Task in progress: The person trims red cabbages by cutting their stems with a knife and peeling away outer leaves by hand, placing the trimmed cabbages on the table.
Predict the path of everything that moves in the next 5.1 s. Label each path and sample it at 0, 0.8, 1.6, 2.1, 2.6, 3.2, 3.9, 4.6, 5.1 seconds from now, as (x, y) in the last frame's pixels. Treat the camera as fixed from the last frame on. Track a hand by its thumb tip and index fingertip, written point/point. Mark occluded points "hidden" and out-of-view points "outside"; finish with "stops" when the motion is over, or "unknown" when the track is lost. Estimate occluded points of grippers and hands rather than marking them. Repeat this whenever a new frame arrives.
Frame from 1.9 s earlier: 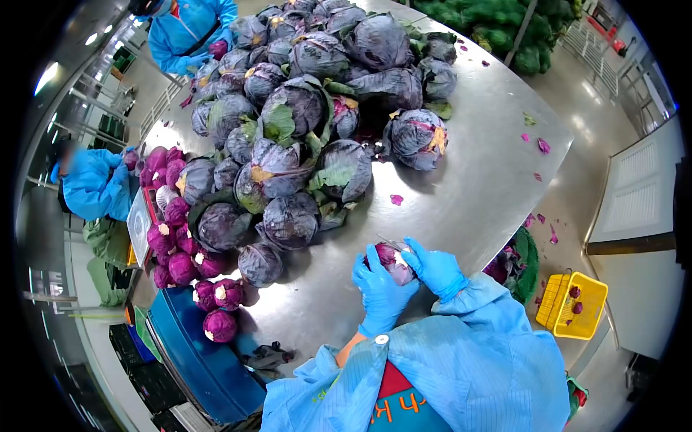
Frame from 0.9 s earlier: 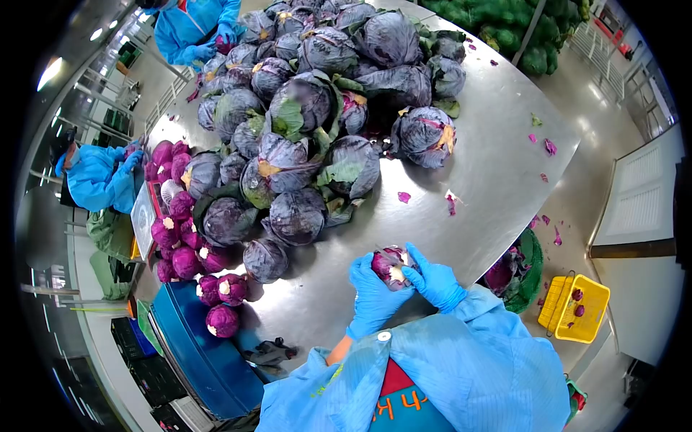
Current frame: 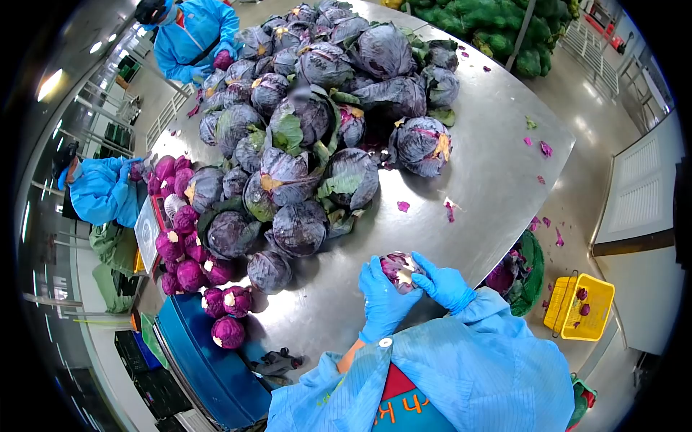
red cabbage: (399, 272) (406, 271) (397, 281) (366, 236) stops
left hand: (417, 285)/(377, 259) (427, 286)/(378, 256) (413, 305)/(370, 267) (375, 376)/(372, 363) unknown
right hand: (413, 279)/(415, 255) (408, 257)/(414, 255) (411, 236)/(424, 241) (440, 345)/(438, 335) (444, 354)/(450, 342) (441, 344)/(430, 344) (417, 346)/(408, 342) (443, 349)/(437, 345) (426, 350)/(420, 341)

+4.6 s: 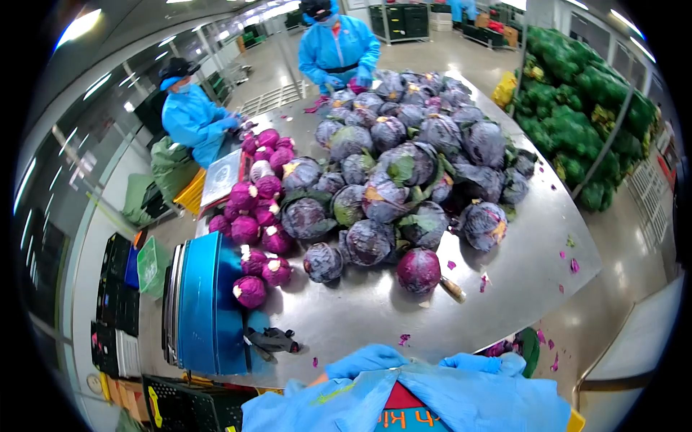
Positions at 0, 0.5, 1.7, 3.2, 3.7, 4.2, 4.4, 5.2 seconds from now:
left hand: (399, 364)/(403, 363) (398, 371)/(402, 371) (410, 372)/(425, 373) (316, 412)/(323, 409) (337, 424)/(345, 420) (344, 389)/(352, 383) (348, 385)/(357, 378) (290, 365)/(291, 359)
right hand: (439, 378)/(433, 377) (426, 373)/(421, 367) (487, 366)/(481, 361) (487, 318)/(480, 315) (483, 384)/(478, 384) (426, 383)/(417, 379) (438, 379)/(428, 373) (498, 341)/(495, 329)

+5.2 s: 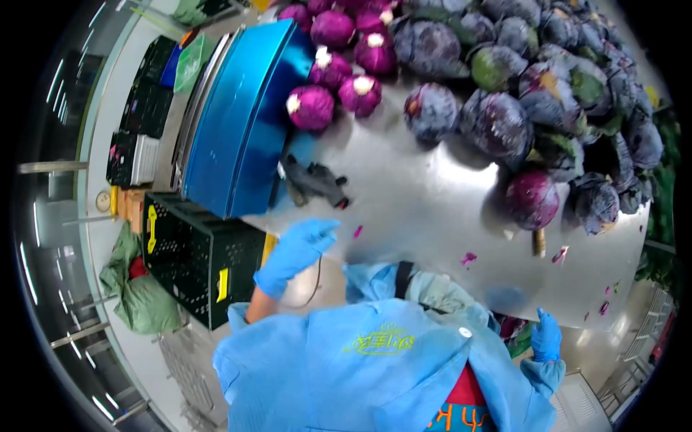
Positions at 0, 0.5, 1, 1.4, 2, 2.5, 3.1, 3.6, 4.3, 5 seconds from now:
red cabbage: (532, 199) (532, 199) (532, 199) (532, 199) (532, 199) (532, 199) (532, 199) (535, 202) (476, 199) (480, 212)
curved knife with wooden handle: (538, 237) (538, 237) (538, 237) (538, 237) (539, 232) (555, 273) (557, 305) (556, 272) (518, 215) (530, 312)
left hand: (333, 241)/(336, 229) (542, 34)/outside (530, 129)/(534, 114) (468, 204)/(465, 188) (494, 239)/(499, 212) (440, 277)/(449, 264) (420, 260)/(424, 243) (556, 206)/(554, 170) (489, 224)/(474, 166) (432, 189)/(422, 152)
right hand: (534, 327)/(539, 313) (558, 220)/(563, 207) (566, 236)/(572, 228) (542, 249)/(554, 243) (536, 243)/(544, 238) (541, 284)/(537, 287) (546, 305)/(544, 306) (543, 276)/(542, 275) (507, 232)/(509, 215) (518, 322)/(515, 312)

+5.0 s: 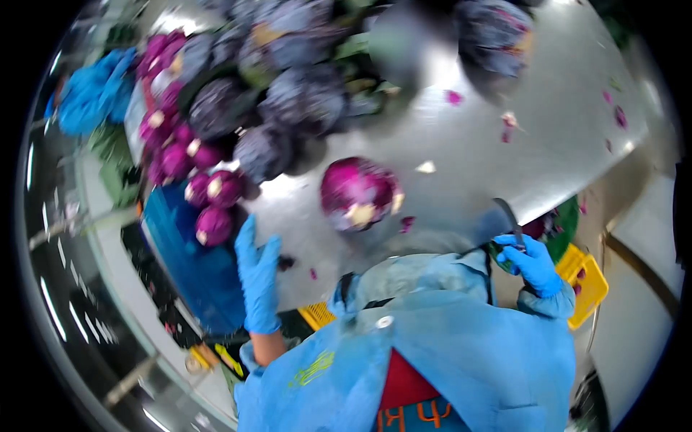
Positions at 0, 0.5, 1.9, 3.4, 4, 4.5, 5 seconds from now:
red cabbage: (358, 194) (358, 194) (360, 184) (365, 198) (403, 203) (353, 188) (371, 190)
curved knife with wooden handle: (515, 227) (516, 186) hidden hidden (507, 172) (427, 186) (511, 175)
left hand: (276, 241)/(254, 218) (309, 247)/(294, 221) (374, 202)/(326, 157) (358, 214)/(334, 174) (415, 234)/(364, 168) (314, 194)/(340, 173) (383, 215)/(334, 163)
right hand: (507, 250)/(499, 237) (502, 207)/(499, 193) (376, 182)/(381, 157) (422, 139)/(422, 121) (486, 188)/(490, 174) (410, 194)/(399, 175) (501, 167)/(504, 153)

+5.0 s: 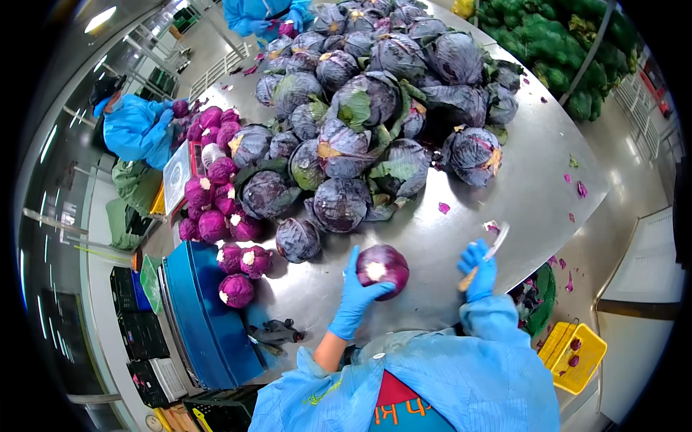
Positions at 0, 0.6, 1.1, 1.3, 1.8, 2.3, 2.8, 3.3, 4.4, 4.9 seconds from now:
red cabbage: (382, 272) (408, 259) (408, 253) (408, 251) (411, 252) (409, 252) (409, 261) (381, 267) (374, 270) (376, 271)
curved knife with wooden handle: (486, 256) (421, 269) (414, 254) (408, 247) (417, 248) (431, 235) (443, 223) hidden (468, 235) (394, 263)
purple leaf with white base: hidden hidden hidden hidden hidden hidden (433, 245) (505, 252) stops
left hand: (392, 285)/(357, 250) (421, 281)/(388, 237) (421, 274)/(387, 231) (422, 271)/(386, 231) (428, 271)/(393, 230) (427, 271)/(394, 229) (423, 286)/(406, 240) (387, 294)/(364, 247) (376, 296)/(360, 245) (376, 294)/(369, 242)
right hand: (477, 251)/(479, 242) (425, 280)/(431, 286) (420, 264)/(425, 267) (416, 265)/(420, 263) (423, 260)/(428, 267) (425, 250)/(430, 255) (436, 248)/(440, 243) (472, 246)/(478, 235) (459, 244)/(463, 235) (399, 285)/(399, 264)

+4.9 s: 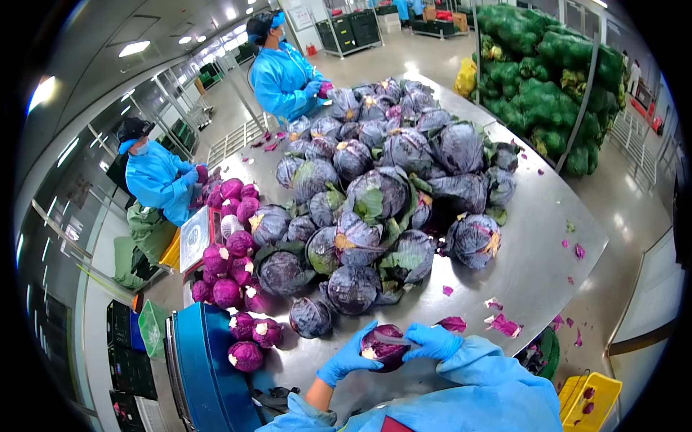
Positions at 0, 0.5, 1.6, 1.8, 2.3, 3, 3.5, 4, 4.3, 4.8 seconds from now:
red cabbage: (384, 348) (388, 347) (391, 343) (393, 343) (394, 341) (394, 337) (409, 337) (387, 337) (389, 338) (402, 334)
curved knife with wooden handle: (400, 341) (410, 335) (414, 333) (415, 332) (406, 335) (479, 320) (448, 323) (416, 324) (404, 322) (426, 312)
left hand: (383, 367)/(378, 323) (388, 360)/(385, 324) (391, 360)/(383, 321) (393, 358)/(382, 320) (397, 363)/(382, 318) (401, 348)/(381, 319) (420, 357)/(386, 318) (399, 353)/(364, 322) (398, 349)/(370, 314) (412, 350)/(392, 309)
right hand: (404, 360)/(405, 341) (404, 356)/(407, 338) (411, 350)/(411, 341) (412, 350)/(412, 340) (411, 353)/(413, 340) (473, 333)/(481, 328) (417, 346)/(421, 344) (404, 337)/(407, 322) (403, 336)/(407, 324) (425, 321)/(428, 314)

